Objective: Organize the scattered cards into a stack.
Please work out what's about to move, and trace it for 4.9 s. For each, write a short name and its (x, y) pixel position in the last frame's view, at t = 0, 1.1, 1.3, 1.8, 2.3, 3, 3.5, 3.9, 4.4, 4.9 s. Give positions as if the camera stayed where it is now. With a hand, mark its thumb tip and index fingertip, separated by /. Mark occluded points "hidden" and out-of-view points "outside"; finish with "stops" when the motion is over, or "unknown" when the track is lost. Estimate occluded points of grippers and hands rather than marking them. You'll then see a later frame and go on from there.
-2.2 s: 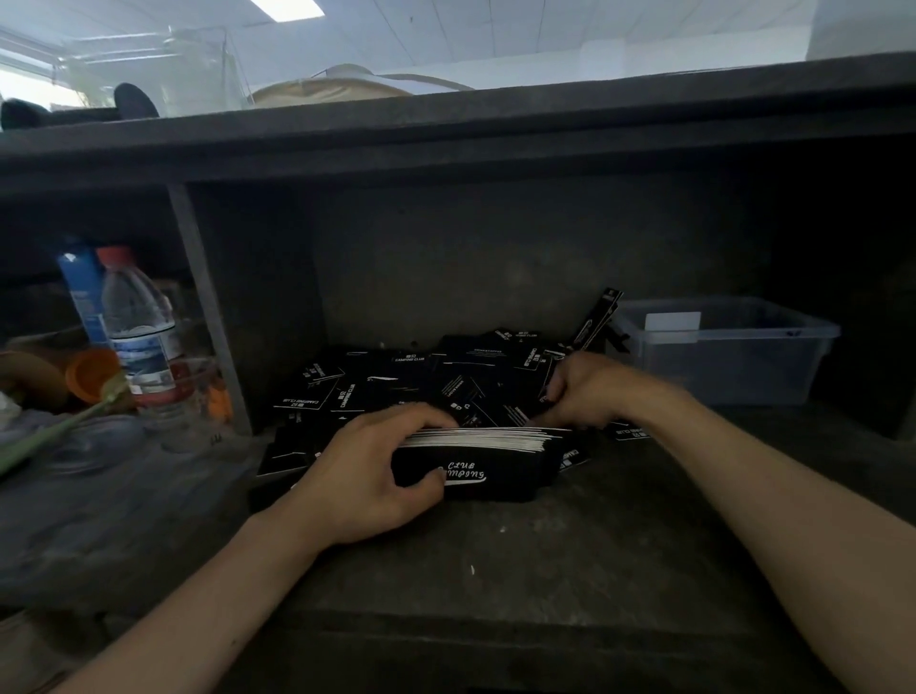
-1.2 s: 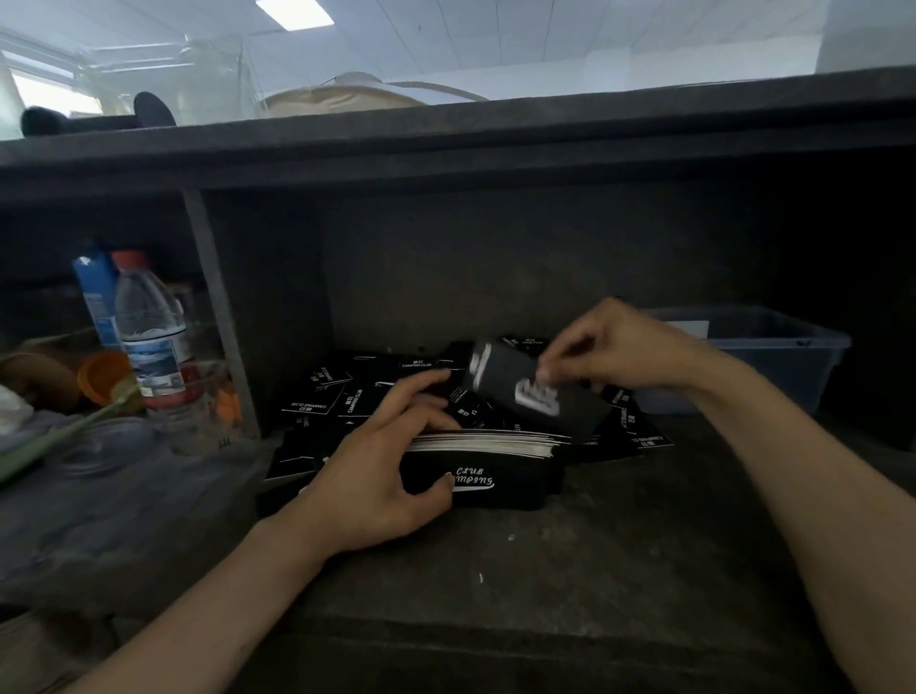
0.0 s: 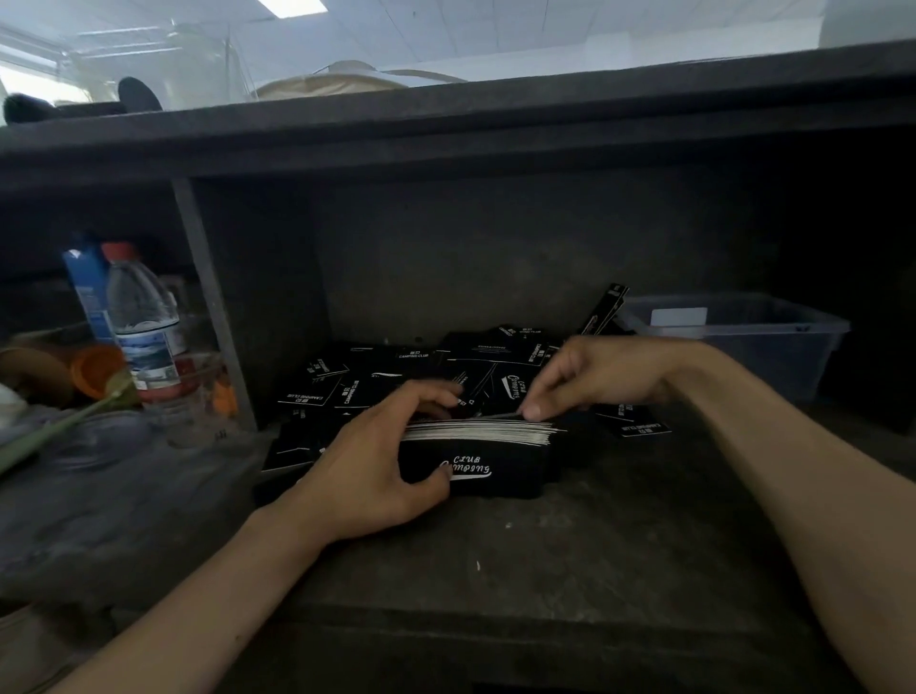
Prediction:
black printed card: hidden hidden hidden (536, 369) (534, 387) (530, 359) hidden hidden hidden hidden
black printed card: hidden hidden hidden hidden hidden hidden hidden hidden (509, 378) (563, 335)
right hand: (531, 417)/(522, 422) (534, 373)/(519, 378) (511, 371)/(501, 347) (551, 383)/(560, 356) (564, 370)/(544, 377) (553, 356)/(554, 348) (527, 404)/(560, 405) (544, 404)/(533, 390) (515, 382)/(533, 381) (555, 323)/(556, 310)

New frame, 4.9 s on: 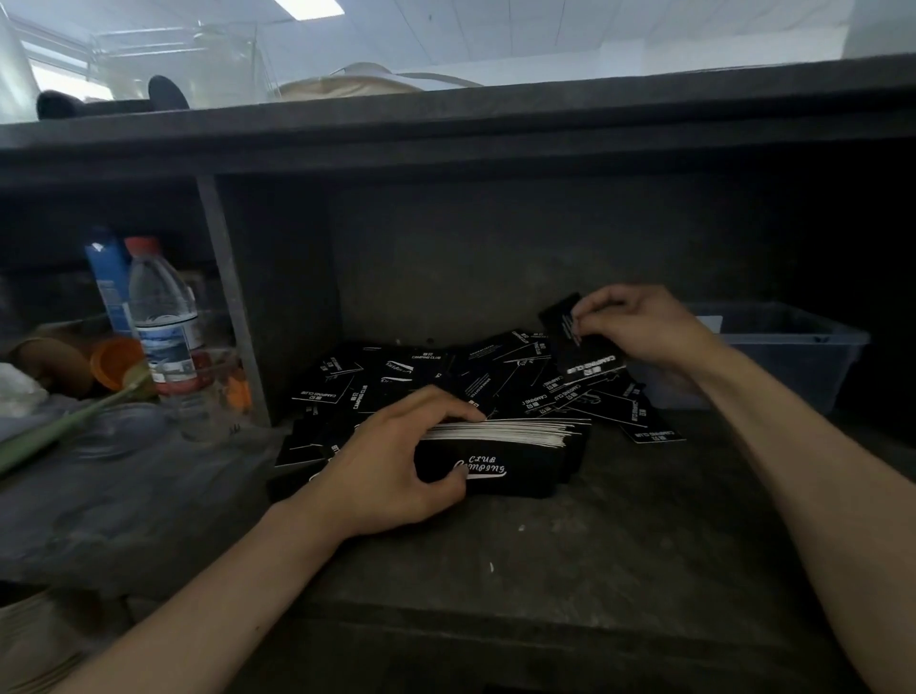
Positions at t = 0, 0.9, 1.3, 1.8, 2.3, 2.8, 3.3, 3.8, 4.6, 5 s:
black printed card: hidden (555, 380) (585, 343) (527, 376) (527, 390) hidden hidden hidden hidden hidden
black printed card: hidden hidden hidden hidden hidden hidden hidden (562, 379) (528, 376) hidden
left hand: (468, 468)/(483, 414) (468, 469)/(486, 410) (467, 469)/(483, 411) (470, 469)/(485, 409) (466, 470)/(481, 420) (468, 473)/(475, 423) (467, 475)/(479, 391) (469, 470)/(479, 416) (470, 474)/(472, 416) (468, 473)/(473, 401)
right hand: (570, 327)/(572, 314) (530, 405)/(559, 374) (609, 329)/(607, 322) (562, 357)/(564, 370) (541, 406)/(548, 376) (567, 314)/(557, 325) (533, 343)/(539, 364) (567, 378)/(575, 366) (541, 370)/(546, 362) (534, 347)/(554, 384)

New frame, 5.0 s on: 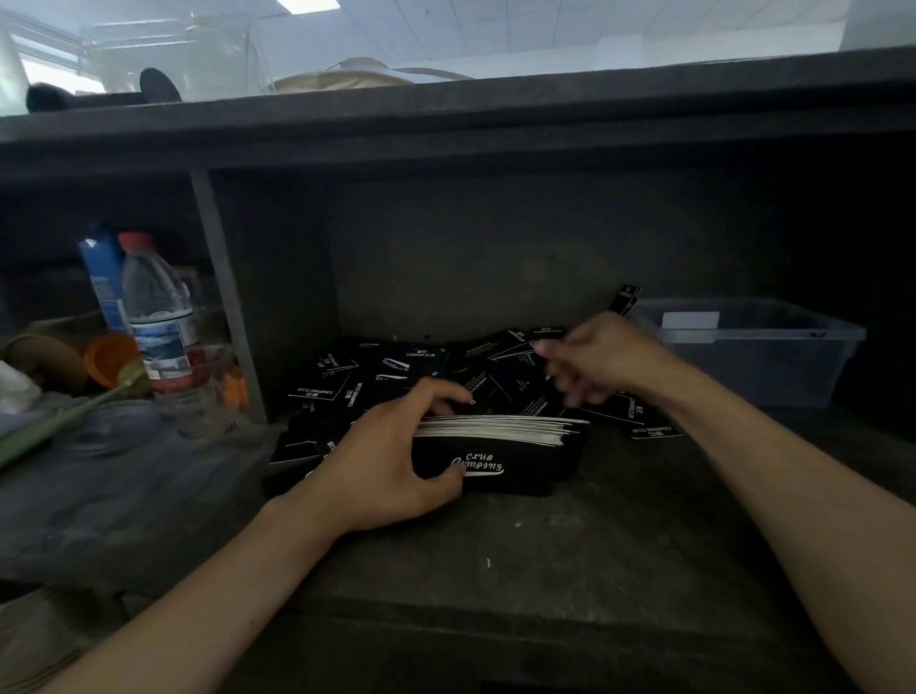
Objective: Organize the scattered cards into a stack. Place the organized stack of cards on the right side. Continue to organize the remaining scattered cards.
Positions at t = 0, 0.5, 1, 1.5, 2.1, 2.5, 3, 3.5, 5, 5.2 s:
thick stack of black cards: (487, 454) (487, 453) (485, 453) (490, 451) (489, 450) (492, 459) (537, 468) outside (838, 453) (838, 453)
black printed card: hidden (574, 370) (541, 327) hidden hidden hidden hidden hidden hidden hidden
black printed card: hidden hidden hidden (537, 386) (506, 405) hidden hidden hidden hidden hidden
left hand: (465, 470)/(471, 397) (464, 468)/(475, 415) (466, 468)/(473, 413) (465, 469)/(480, 403) (467, 469)/(467, 402) (469, 468)/(481, 404) (492, 458)/(499, 403) (798, 440)/(781, 429) (463, 446)/(459, 396) (455, 441)/(459, 406)
right hand: (532, 344)/(552, 380) (579, 356)/(590, 325) (564, 343)/(568, 338) (579, 399)/(530, 373) (519, 406)/(512, 401) (524, 437)/(539, 385) (543, 461)/(539, 404) (905, 408)/outside (522, 373)/(525, 345) (500, 446)/(489, 409)

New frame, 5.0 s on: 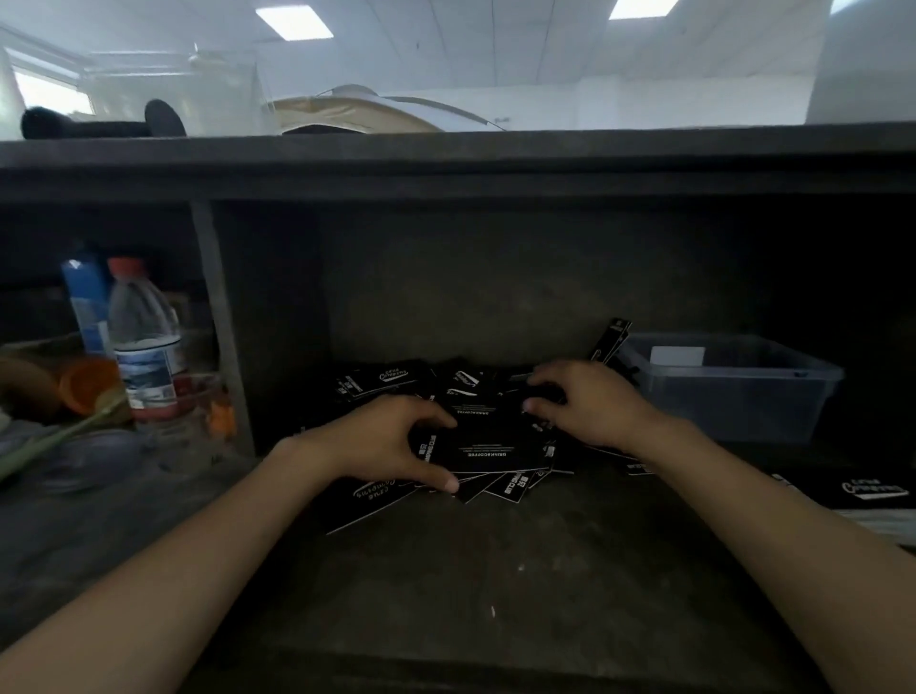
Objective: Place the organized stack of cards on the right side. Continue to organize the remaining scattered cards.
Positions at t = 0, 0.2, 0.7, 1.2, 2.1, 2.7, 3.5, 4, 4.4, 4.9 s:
thin stack of black cards: (484, 446) (478, 458) (466, 425) (467, 507) (454, 484) (451, 490) (456, 490) stops
black printed card: hidden hidden hidden (494, 441) (469, 466) hidden hidden hidden hidden hidden
black printed card: hidden hidden hidden hidden hidden hidden (482, 427) (499, 407) hidden hidden
black printed card: hidden hidden hidden hidden hidden hidden hidden (516, 442) (510, 433) (527, 419)
left hand: (462, 482)/(457, 429) (454, 477)/(457, 439) (448, 466)/(457, 418) (432, 500)/(450, 470) (433, 473)/(425, 454) (434, 486)/(451, 453) (430, 495)/(446, 468) (438, 485)/(440, 469) (439, 487)/(451, 457) (440, 490)/(446, 466)
right hand: (521, 406)/(523, 377) (500, 482)/(487, 443) (516, 423)/(507, 425) (514, 479)/(498, 450) (490, 457)/(480, 458) (521, 449)/(511, 424) (500, 454)/(500, 402) (531, 394)/(529, 387) (520, 452)/(533, 423) (532, 402)/(538, 396)

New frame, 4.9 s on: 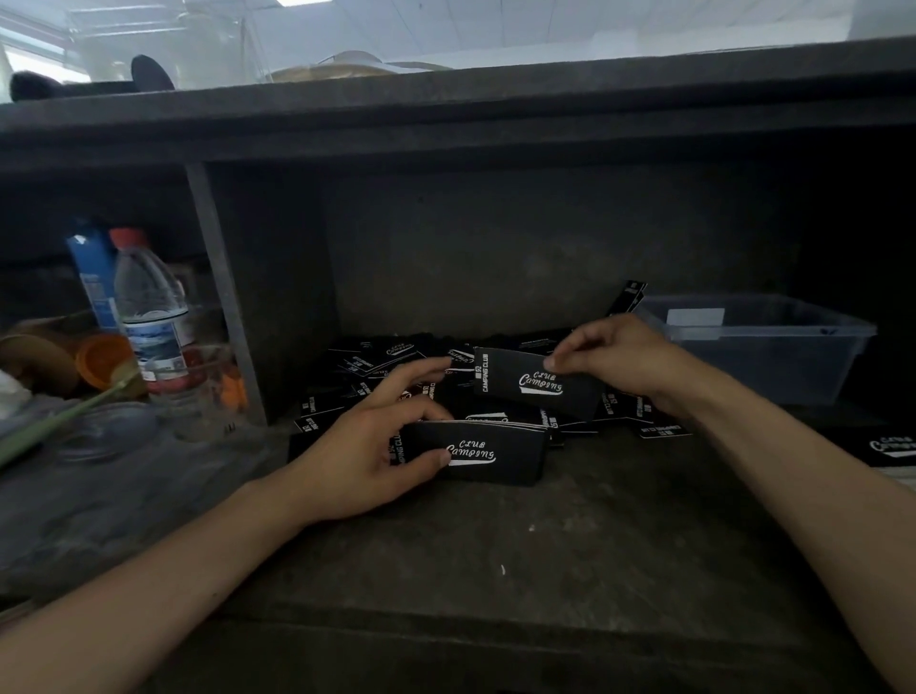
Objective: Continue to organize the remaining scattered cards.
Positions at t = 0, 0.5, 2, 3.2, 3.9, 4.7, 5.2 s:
black printed card: hidden (491, 416) (497, 391) hidden hidden hidden hidden
left hand: (449, 454)/(455, 430) (444, 463)/(453, 438) (439, 441)/(454, 380) (439, 457)/(435, 428) (438, 452)/(445, 441) (439, 454)/(435, 422) (443, 458)/(435, 446)
right hand: (542, 365)/(548, 360) (525, 432)/(507, 390) (526, 376)/(504, 370) (547, 355)/(548, 352) (551, 426)/(547, 380) (533, 388)/(537, 390) (520, 413)/(509, 395)

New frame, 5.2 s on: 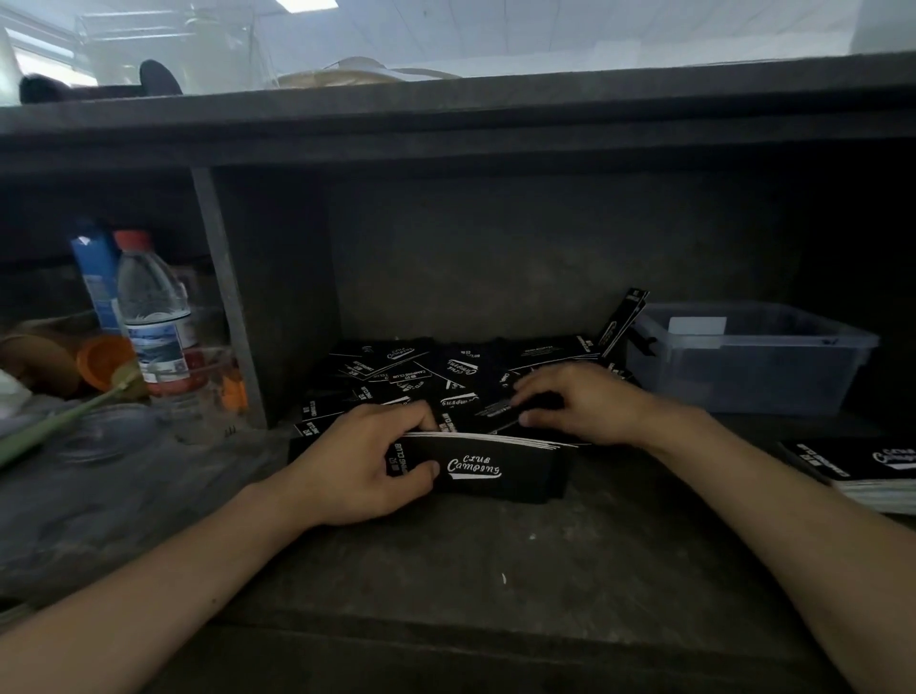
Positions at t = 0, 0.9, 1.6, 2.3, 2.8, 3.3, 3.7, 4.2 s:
black printed card: hidden hidden (527, 393) (545, 371) hidden hidden hidden hidden
left hand: (444, 464)/(436, 452) (442, 458)/(459, 418) (443, 447)/(450, 442) (442, 446)/(456, 410) (440, 466)/(465, 409) (445, 467)/(454, 422) (444, 464)/(455, 421) (442, 464)/(442, 440)
right hand: (521, 420)/(511, 401) (522, 365)/(509, 369) (524, 428)/(532, 395) (557, 331)/(556, 319) (549, 392)/(541, 375) (549, 380)/(536, 366) (521, 357)/(500, 328) (552, 402)/(516, 385)

